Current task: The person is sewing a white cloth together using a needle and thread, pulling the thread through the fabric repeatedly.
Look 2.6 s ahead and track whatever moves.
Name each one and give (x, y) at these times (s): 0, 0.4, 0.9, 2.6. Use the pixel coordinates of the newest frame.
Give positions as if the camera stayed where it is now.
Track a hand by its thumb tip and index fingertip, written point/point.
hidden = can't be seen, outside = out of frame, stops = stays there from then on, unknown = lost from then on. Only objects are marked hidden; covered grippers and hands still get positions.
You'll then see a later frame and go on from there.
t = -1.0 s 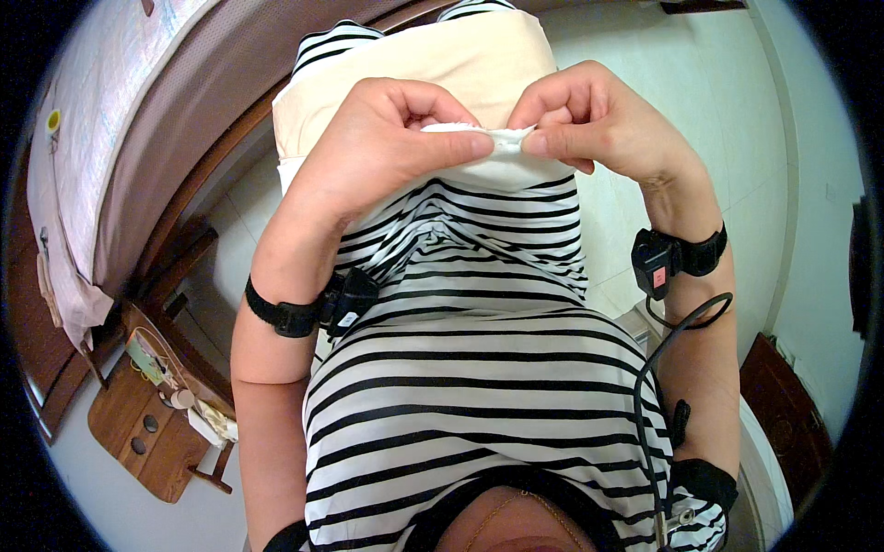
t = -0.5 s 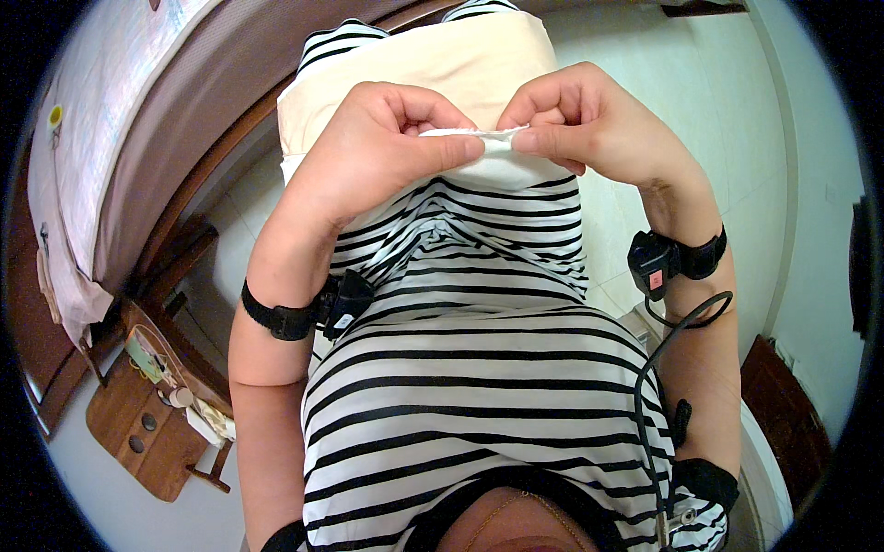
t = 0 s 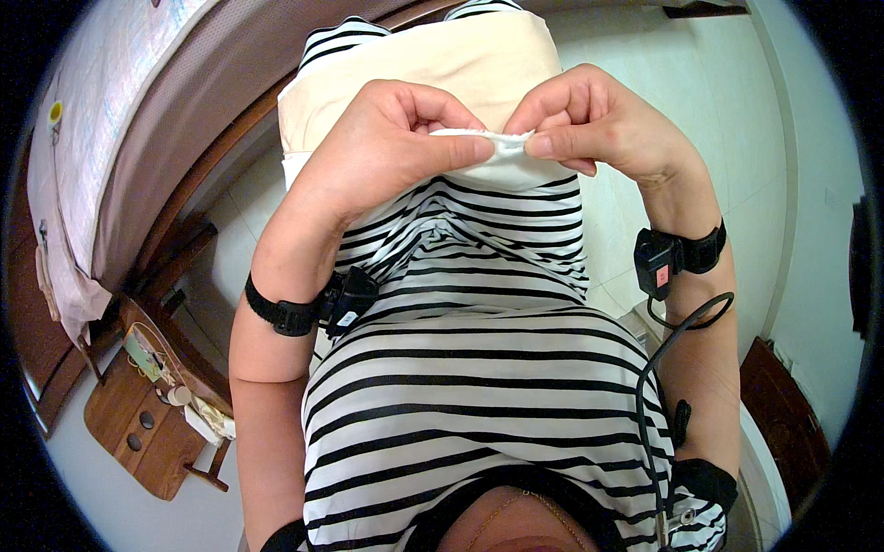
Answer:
right hand: (527, 155)/(510, 151) (523, 147)/(511, 147) (515, 156)/(502, 157) (502, 155)/(490, 158)

